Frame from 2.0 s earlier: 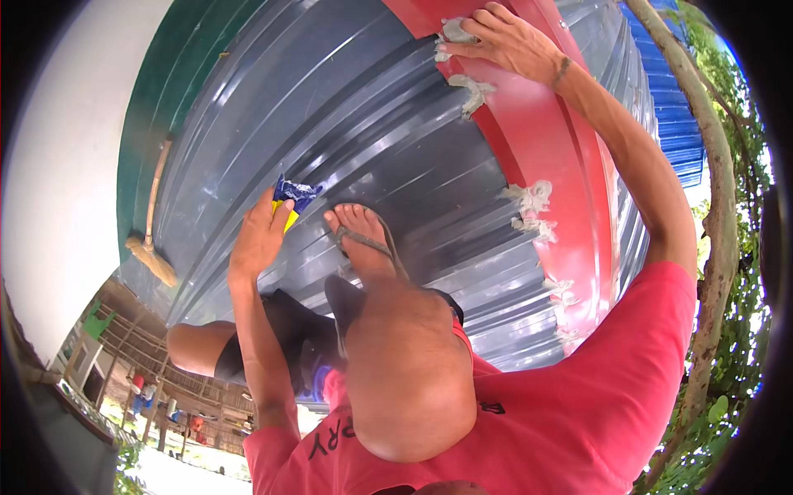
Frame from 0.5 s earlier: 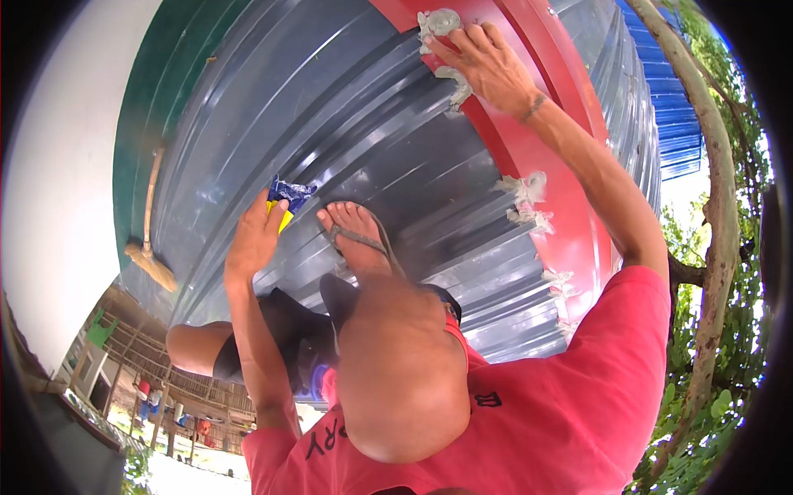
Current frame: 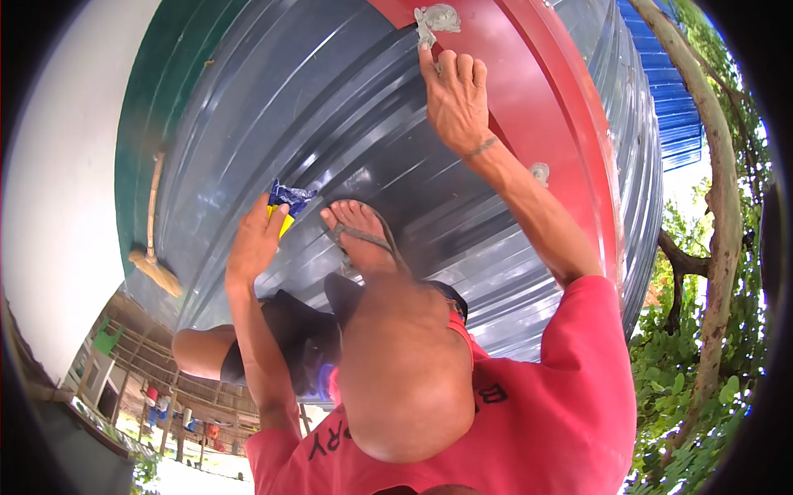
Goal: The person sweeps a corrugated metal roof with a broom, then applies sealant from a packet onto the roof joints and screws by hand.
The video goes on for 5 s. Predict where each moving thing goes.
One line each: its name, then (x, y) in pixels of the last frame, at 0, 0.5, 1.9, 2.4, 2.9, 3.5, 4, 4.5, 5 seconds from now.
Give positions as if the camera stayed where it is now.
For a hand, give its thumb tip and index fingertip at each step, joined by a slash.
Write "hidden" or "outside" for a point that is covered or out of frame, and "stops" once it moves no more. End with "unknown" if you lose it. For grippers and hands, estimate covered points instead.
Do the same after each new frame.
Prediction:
blue and yellow sealant packet: (285, 208) (312, 154) (288, 157) (322, 131) (325, 136) (327, 152) (333, 163) (328, 159) (292, 165)
left hand: (283, 204)/(277, 200) (309, 152)/(303, 146) (282, 140)/(292, 141) (310, 125)/(309, 124) (315, 131)/(315, 133) (314, 140)/(313, 144) (319, 145)/(317, 148) (314, 147)/(304, 151) (281, 163)/(275, 165)
right hand: (438, 82)/(428, 46) (423, 91)/(426, 54) (532, 30)/outside (393, 127)/(378, 75) (338, 135)/(381, 74) (329, 144)/(360, 86) (364, 130)/(332, 121) (359, 140)/(339, 132) (444, 31)/(415, 5)

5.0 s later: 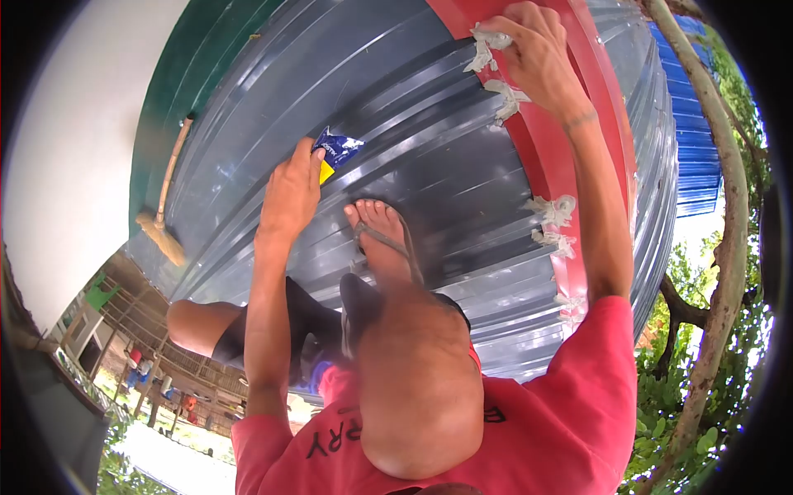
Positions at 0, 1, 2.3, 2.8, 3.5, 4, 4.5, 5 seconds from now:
blue and yellow sealant packet: (330, 156) (331, 167) (321, 173) (321, 174) (321, 180) stops
left hand: (320, 152)/(312, 153) (321, 161)/(315, 158) (312, 169)/(306, 163) (311, 169)/(304, 163) (311, 177)/(305, 170) stops
right hand: (506, 52)/(483, 20) (493, 75)/(477, 34) (491, 72)/(471, 38) (479, 51)/(459, 39) (479, 39)/(464, 40) (481, 39)/(460, 41) (507, 42)/(480, 34) (515, 55)/(495, 35)

